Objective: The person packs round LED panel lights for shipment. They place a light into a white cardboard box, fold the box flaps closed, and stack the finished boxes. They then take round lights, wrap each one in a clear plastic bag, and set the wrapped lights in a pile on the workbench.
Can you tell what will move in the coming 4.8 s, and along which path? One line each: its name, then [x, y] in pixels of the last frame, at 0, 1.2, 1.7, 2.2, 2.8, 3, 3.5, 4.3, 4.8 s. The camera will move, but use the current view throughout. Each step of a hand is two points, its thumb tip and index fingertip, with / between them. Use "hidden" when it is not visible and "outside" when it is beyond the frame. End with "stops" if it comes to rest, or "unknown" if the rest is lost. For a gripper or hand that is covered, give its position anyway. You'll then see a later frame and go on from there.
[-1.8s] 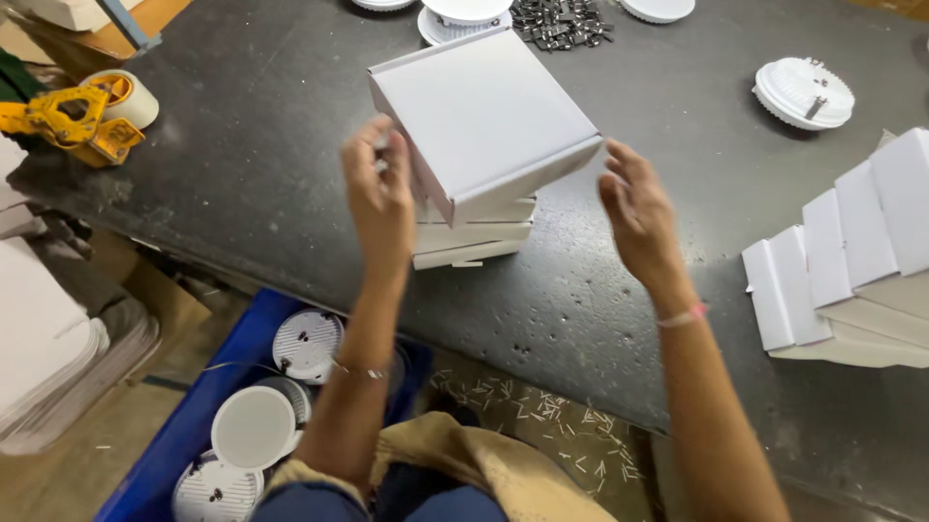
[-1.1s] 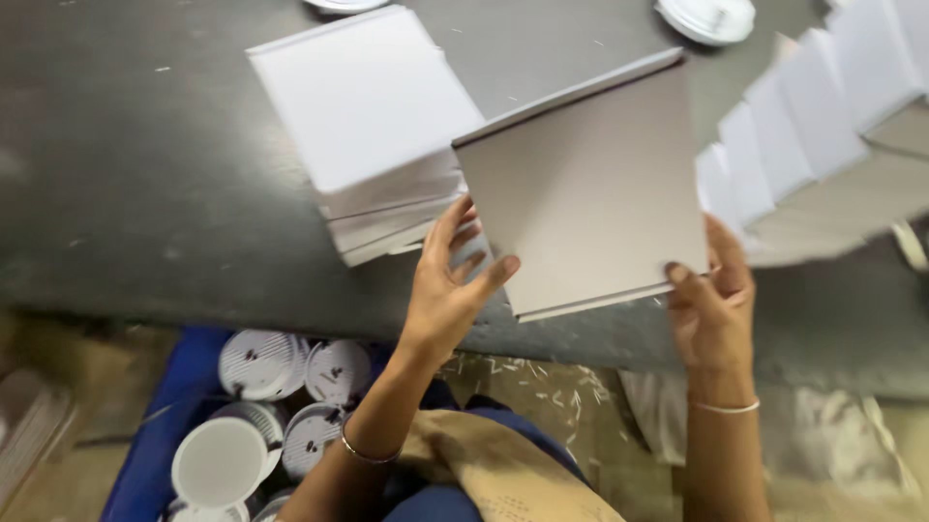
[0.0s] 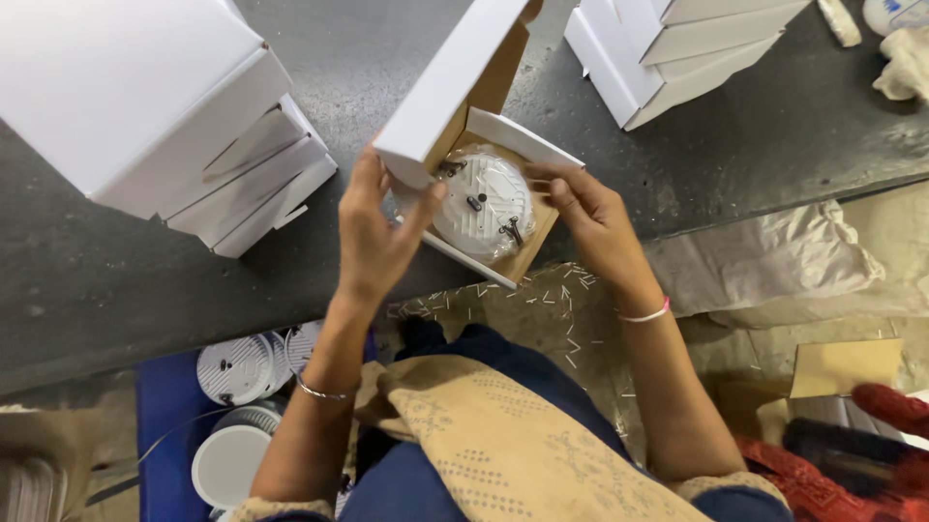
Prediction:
white cardboard box: [476, 167] [493, 145] [500, 142] [495, 149] [494, 202] [496, 209] [494, 220] [495, 206] [510, 113]
round LED light in plastic wrap: [482, 204] [480, 177] [545, 148] [463, 188] hidden hidden hidden hidden hidden
left hand: [445, 187]/[403, 126] [436, 107]/[409, 31] [453, 101]/[426, 26] [441, 146]/[424, 58] [437, 288]/[413, 237] [433, 303]/[416, 264] [439, 317]/[425, 278] [429, 296]/[422, 258] [424, 95]/[422, 41]
right hand: [552, 185]/[531, 172] [457, 230]/[460, 222] [619, 149]/[627, 138] [589, 126]/[643, 87] [578, 277]/[585, 227] [564, 280]/[581, 247] [576, 294]/[583, 268] [559, 283]/[573, 255] [616, 125]/[617, 54]

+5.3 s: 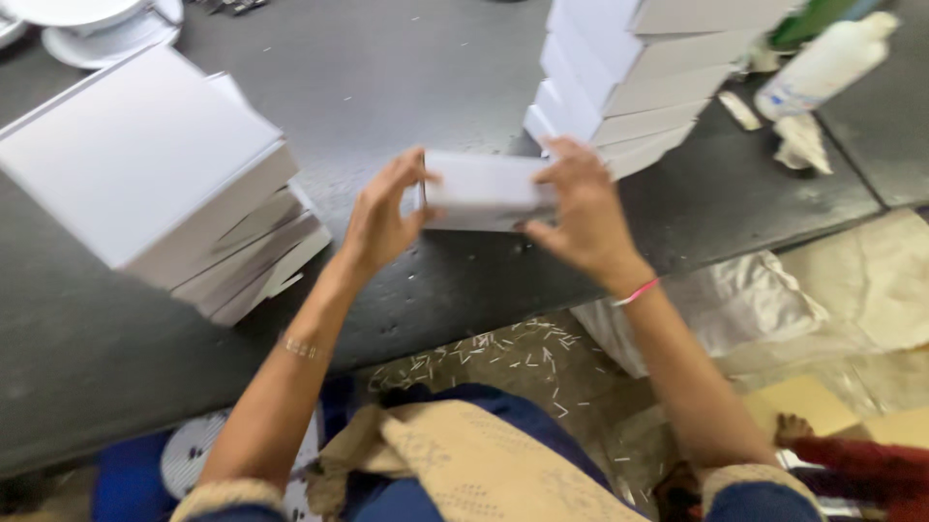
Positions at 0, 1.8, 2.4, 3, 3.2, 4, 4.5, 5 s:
white cardboard box: [145, 157] [152, 158] [328, 157] [459, 265] [460, 256] [460, 215] [465, 202] [458, 187]
round LED light in plastic wrap: hidden hidden hidden hidden hidden [467, 250] [462, 233] [518, 210]
left hand: [445, 204]/[437, 155] [164, 235]/[107, 216] [327, 266]/[303, 251] [396, 303]/[397, 270] [397, 281]/[402, 259] [418, 209]/[383, 158] [416, 179]/[395, 130] [426, 170]/[405, 116]
right hand: [531, 224]/[537, 171] [442, 95]/[451, 41] [442, 172]/[432, 150] [528, 290]/[520, 280] [528, 285]/[524, 275] [543, 242]/[532, 233] [438, 273]/[435, 248] [570, 199]/[565, 204]

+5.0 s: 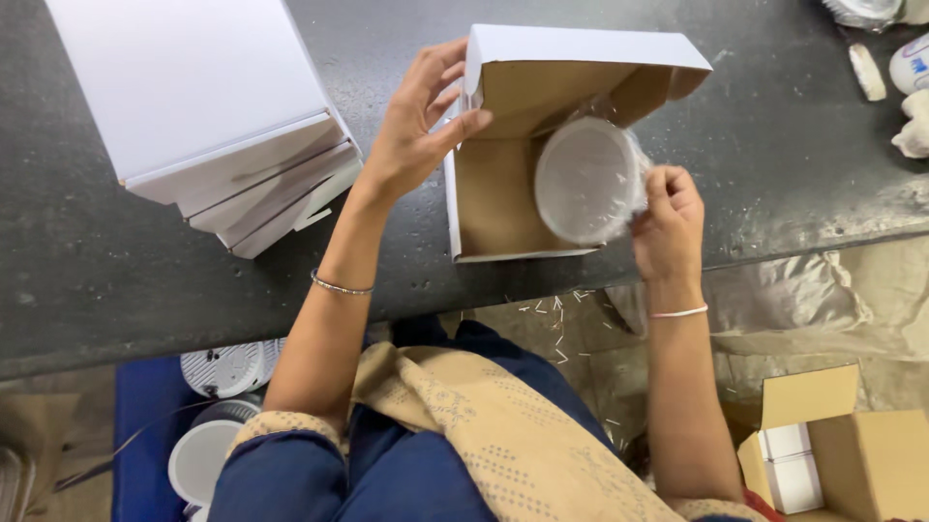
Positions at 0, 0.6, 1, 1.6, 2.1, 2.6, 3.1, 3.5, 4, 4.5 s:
white cardboard box: [534, 152] [561, 160] [556, 187] [540, 214] [542, 210] [584, 183] [697, 134] [737, 128] stops
white cardboard box: [192, 87] [192, 87] [192, 87] [192, 87] [192, 87] [192, 87] [192, 87] [264, 53] [314, 45] [531, 188]
round LED light in plastic wrap: [588, 180] [550, 188] hidden hidden hidden hidden hidden hidden hidden hidden
left hand: [494, 121]/[479, 43] [509, 145]/[508, 69] [500, 272]/[481, 198] [484, 306]/[467, 259] [478, 292]/[469, 229] [502, 254]/[513, 218] [347, 179]/[292, 140] [298, 180]/[237, 147] [304, 157]/[240, 126] [456, 211]/[441, 167]
right hand: [649, 174]/[641, 179] [648, 173]/[678, 159] [636, 258]/[654, 204] [606, 308]/[616, 275] [604, 297]/[628, 245] [585, 267]/[597, 213] [690, 197]/[688, 159] [477, 120]/[475, 96] [422, 46]/[416, 37] [568, 260]/[576, 233]

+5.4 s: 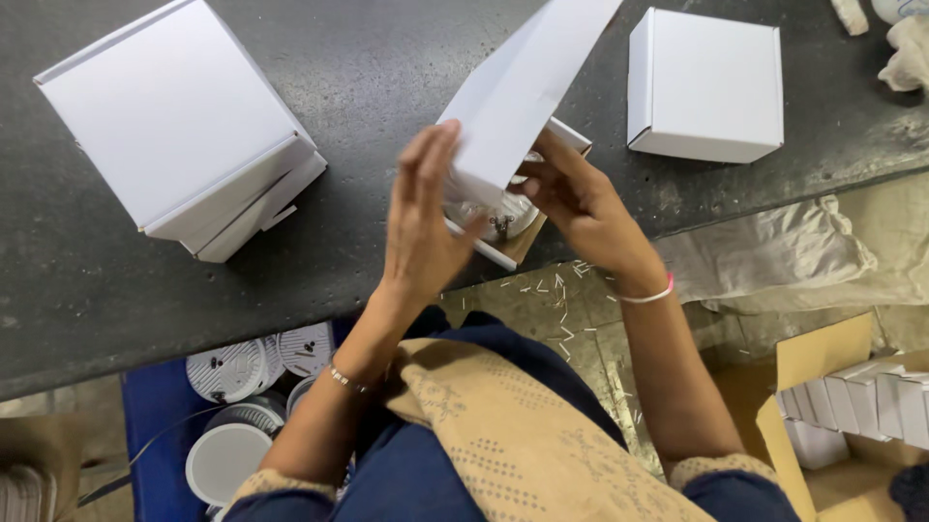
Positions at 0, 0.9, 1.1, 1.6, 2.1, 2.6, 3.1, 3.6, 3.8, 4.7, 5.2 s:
white cardboard box: [508, 152] [483, 126] [482, 122] [484, 122] [489, 126] [498, 178] [495, 193] [493, 186] [490, 176] [765, 65] [734, 57]
white cardboard box: [171, 119] [171, 119] [171, 119] [171, 119] [171, 119] [171, 119] [171, 119] [171, 119] [171, 119] [171, 119] [205, 100]
round LED light in plastic wrap: [502, 213] [474, 178] [476, 170] [492, 139] [475, 156] hidden hidden hidden hidden hidden hidden
left hand: [492, 217]/[444, 137] [432, 93]/[394, 11] [432, 90]/[394, 5] [441, 91]/[404, 3] [440, 120]/[422, 34] [435, 271]/[420, 218] [420, 291]/[415, 248] [429, 289]/[397, 234] [427, 263]/[415, 211] [642, 159]/[705, 81] [169, 190]/[125, 184]
right hand: [534, 195]/[528, 138] [539, 163]/[531, 158] [553, 136]/[555, 126] [565, 136]/[567, 131] [521, 195]/[519, 165] [585, 248]/[592, 204] [567, 277]/[577, 240] [553, 286]/[579, 229] [558, 261]/[570, 218] unknown

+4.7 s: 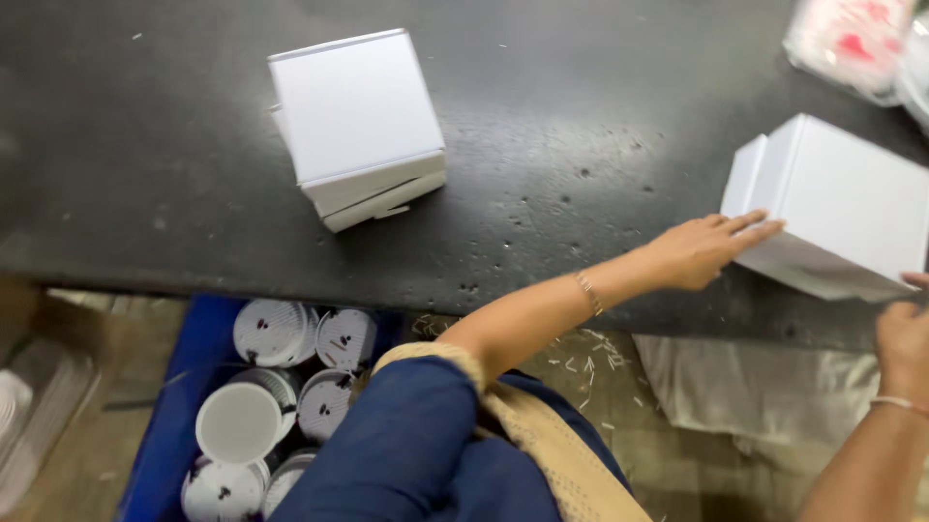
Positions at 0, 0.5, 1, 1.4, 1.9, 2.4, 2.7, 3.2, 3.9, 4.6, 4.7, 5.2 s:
white cardboard box: [849, 206] [824, 191] stops
white cardboard box: [357, 113] [362, 106] [535, 176] [577, 223] [582, 208] [570, 192] [567, 191] [570, 184] [583, 182] [574, 205] [573, 209] [565, 244]
round LED light in plastic wrap: hidden hidden hidden hidden hidden [554, 229] [554, 229] [553, 223] [592, 211] [558, 229] [558, 229] hidden
left hand: [713, 258]/[790, 207] [320, 163]/[288, 150] [457, 224]/[444, 180] [532, 311]/[540, 218] [552, 282]/[550, 204] [514, 159]/[512, 127] [517, 146]/[517, 112] [535, 167]/[517, 133] [531, 151]/[549, 129] [516, 198]/[500, 168] [511, 215]/[498, 175] [470, 303]/[477, 267]

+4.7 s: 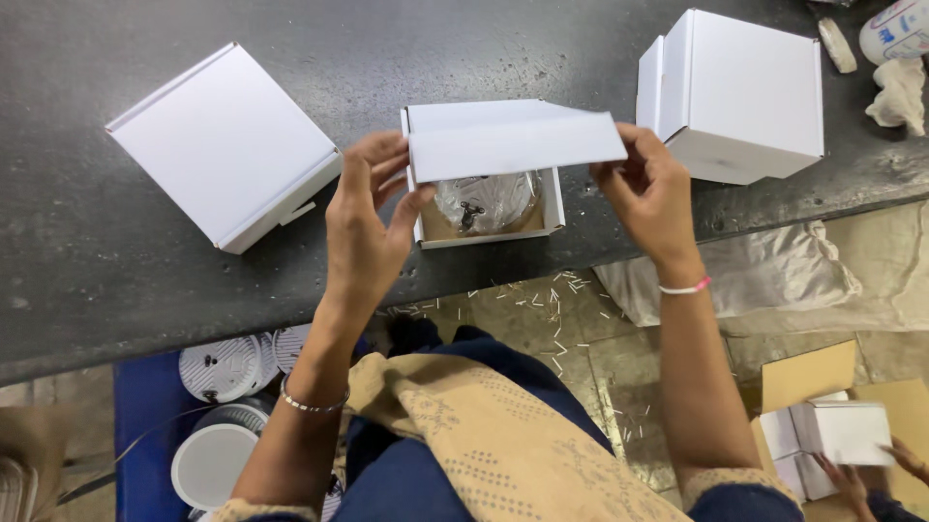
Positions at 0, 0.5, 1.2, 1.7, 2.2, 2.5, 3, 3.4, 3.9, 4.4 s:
white cardboard box: [493, 167] [498, 204] [501, 208] [502, 201] [499, 189] [518, 175] [794, 83] [715, 80] stops
white cardboard box: [224, 148] [224, 148] [224, 148] [224, 148] [224, 148] [224, 148] [224, 148] [224, 148] [270, 137] [470, 190]
left hand: [431, 190]/[403, 149] [416, 290]/[412, 251] [421, 297]/[419, 267] [433, 300]/[415, 260] [424, 262]/[421, 221] [445, 240]/[443, 201] [682, 134]/[763, 76] [390, 164]/[347, 119] [265, 213]/[232, 191] [414, 252]/[401, 215]
right hand: [594, 167]/[600, 131] [561, 292]/[571, 257] [554, 299]/[572, 260] [565, 305]/[583, 260] [555, 272]/[569, 230] [567, 268]/[580, 236] [838, 176]/[879, 135] [570, 179]/[568, 157] [371, 148]/[368, 138] [539, 226]/[540, 210]

